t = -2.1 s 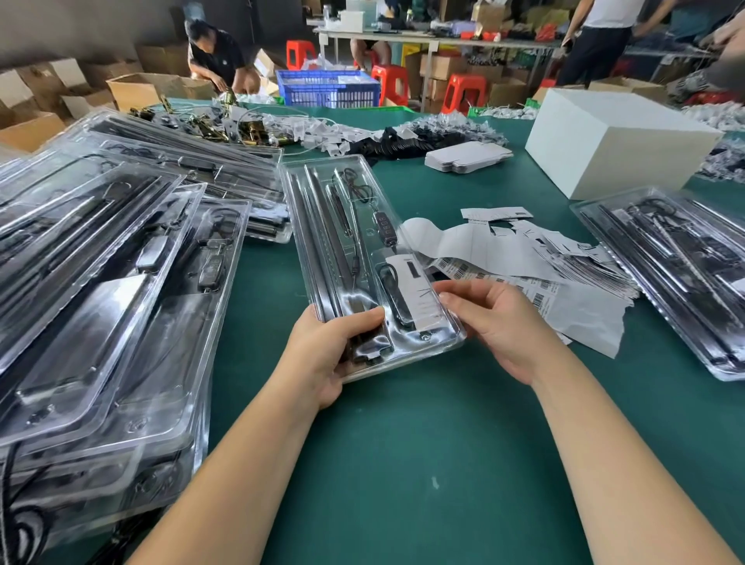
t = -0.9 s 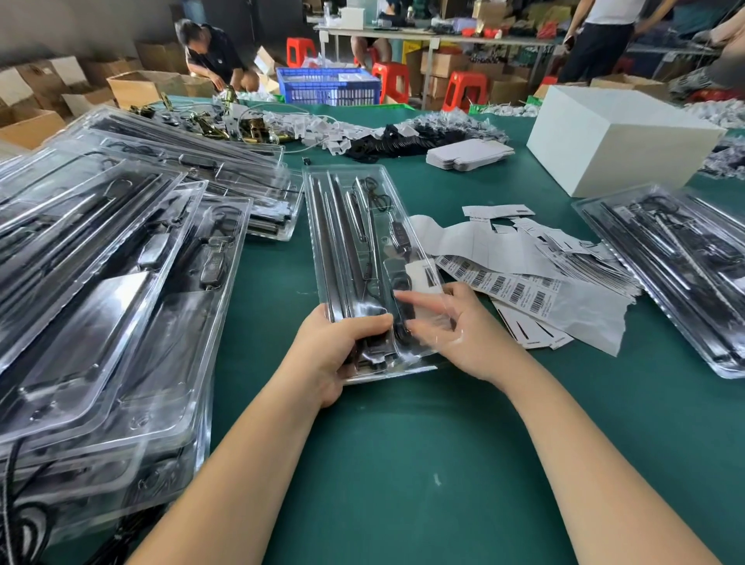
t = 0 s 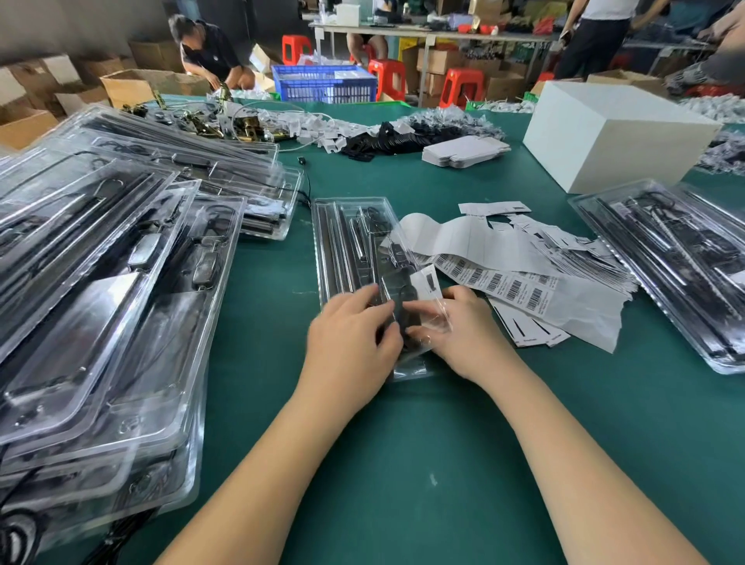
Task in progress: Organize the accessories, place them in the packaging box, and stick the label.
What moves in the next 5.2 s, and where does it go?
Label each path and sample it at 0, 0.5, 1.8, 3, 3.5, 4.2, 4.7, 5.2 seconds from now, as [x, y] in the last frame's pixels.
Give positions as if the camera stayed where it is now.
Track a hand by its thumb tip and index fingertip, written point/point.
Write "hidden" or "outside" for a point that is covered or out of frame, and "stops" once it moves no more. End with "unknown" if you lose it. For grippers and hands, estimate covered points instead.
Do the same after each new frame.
clear blister pack with black lamp parts: [365, 277] [365, 282] [368, 281] [370, 280] [369, 277] [367, 277] [372, 237] [342, 237]
white printed product card: [428, 289] [428, 294] [469, 326] [415, 309] [412, 313] [408, 304] [419, 274] [397, 272]
left hand: [414, 326]/[389, 305] [408, 345]/[403, 336] [406, 330]/[400, 310] [439, 349]/[404, 314] [451, 364]/[411, 315] [447, 358]/[406, 317] [370, 303]/[362, 294] [376, 297]/[363, 287]
right hand: [409, 327]/[406, 301] [413, 315]/[393, 313] [465, 340]/[455, 322] [425, 311]/[432, 302] [430, 312]/[435, 300] [407, 309]/[417, 326] [423, 290]/[420, 293] [408, 319]/[404, 312]

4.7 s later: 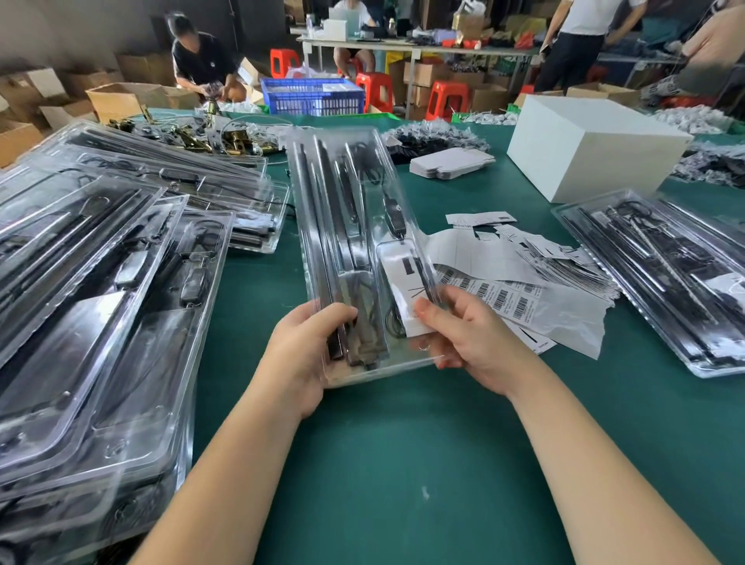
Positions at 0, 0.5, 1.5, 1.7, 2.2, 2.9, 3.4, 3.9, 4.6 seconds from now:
clear blister pack with black lamp parts: [361, 250] [331, 251] [312, 224] [318, 221] [316, 227] [347, 256] [416, 276] [414, 282] [401, 276]
white printed product card: [407, 287] [386, 284] [379, 279] [383, 282] [386, 281] [401, 296] [451, 342] [446, 346] [439, 311]
left hand: [360, 316]/[352, 307] [365, 310]/[353, 300] [358, 304]/[342, 293] [362, 305]/[344, 293] [366, 304]/[346, 293] [379, 316]/[365, 305] [414, 353]/[402, 336] [410, 358]/[400, 340] [377, 312]/[388, 322]
right hand: [412, 302]/[409, 305] [398, 331]/[394, 324] [395, 338]/[393, 330] [400, 340]/[395, 332] [402, 338]/[400, 331] [413, 323]/[408, 312] [431, 254]/[436, 252] [428, 262]/[437, 255] [462, 304]/[437, 257]

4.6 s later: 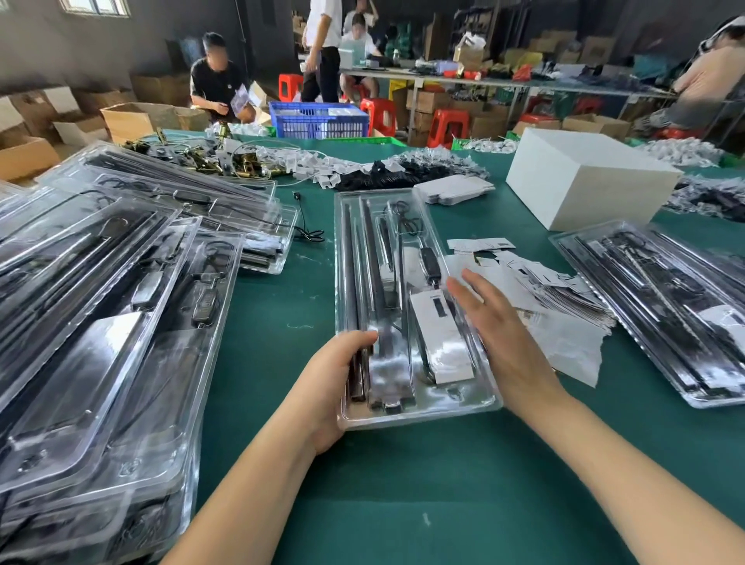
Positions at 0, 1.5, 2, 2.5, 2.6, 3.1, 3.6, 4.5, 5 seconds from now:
clear blister pack with black lamp parts: [405, 301] [425, 349] [418, 348] [415, 348] [414, 348] [416, 338] [421, 343] stops
strip of barcode labels: [530, 309] [530, 309] [459, 268] [455, 262] [454, 247] [597, 93] [401, 234] [442, 280] [493, 290]
left hand: [381, 335]/[392, 345] [400, 398]/[421, 366] [419, 412]/[420, 368] [423, 411]/[424, 368] [420, 409]/[423, 366] [431, 375]/[419, 340] [446, 315]/[402, 282] [418, 308]/[419, 294] [468, 303]/[474, 300]
right hand: [464, 329]/[440, 283] [458, 312]/[480, 279] [440, 289]/[462, 284] [434, 292]/[465, 282] [457, 268]/[470, 274] [586, 119]/[566, 140] [375, 248]/[363, 263] [478, 302]/[477, 299] [480, 312]/[475, 314]

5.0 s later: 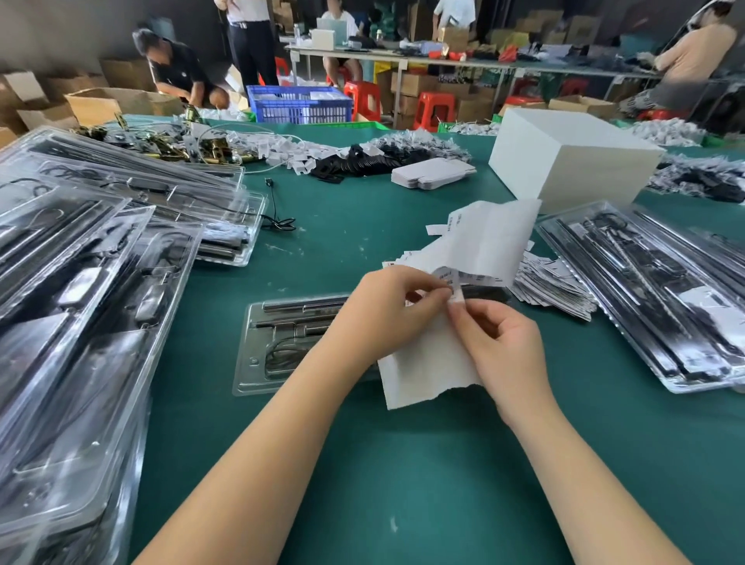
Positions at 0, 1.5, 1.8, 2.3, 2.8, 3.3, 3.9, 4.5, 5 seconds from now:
clear blister pack with black lamp parts: [372, 340] [372, 340] [372, 340] [372, 340] [394, 333] [404, 323] stops
strip of barcode labels: [460, 280] [556, 253] [603, 269] [604, 319] stops
small barcode sticker: [454, 289] [344, 251] [323, 271] [317, 282] [376, 280] [344, 306] [338, 315] [335, 324] [330, 336]
left hand: [441, 293]/[448, 290] [331, 230]/[333, 234] [330, 277]/[330, 272] [327, 307]/[327, 292] [314, 337]/[298, 307] [314, 300]/[320, 316] [312, 308]/[313, 321] [313, 316]/[309, 334] [311, 328]/[304, 342]
right hand: [453, 302]/[447, 305] [571, 280]/[564, 271] [540, 270]/[595, 264] [338, 287]/[339, 303] [396, 283]/[387, 290] [365, 295]/[364, 307] [357, 302]/[356, 319] [353, 312]/[352, 329] [346, 323]/[350, 337]

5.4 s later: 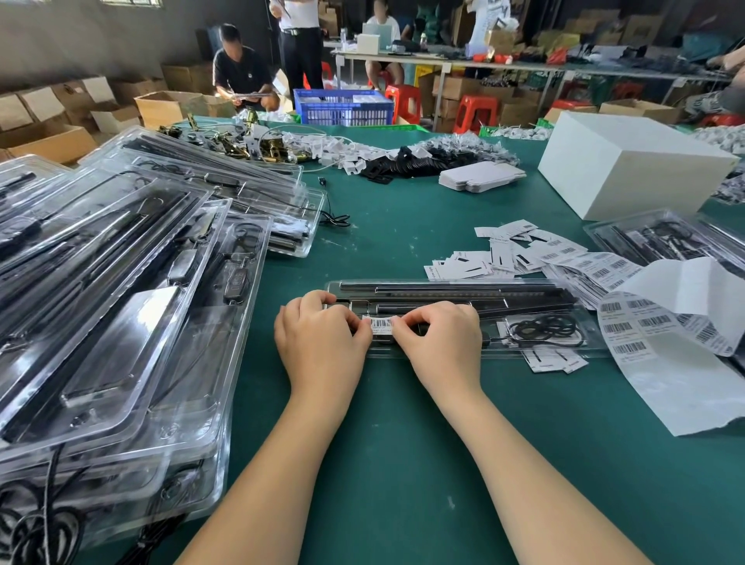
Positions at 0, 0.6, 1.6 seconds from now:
strip of barcode labels: [669, 324] [669, 324] [590, 225]
left hand: [363, 319]/[355, 331] [386, 338]/[377, 306] [355, 323]/[320, 296]
right hand: [397, 314]/[399, 327] [410, 346]/[402, 304] [531, 258]/[514, 228]

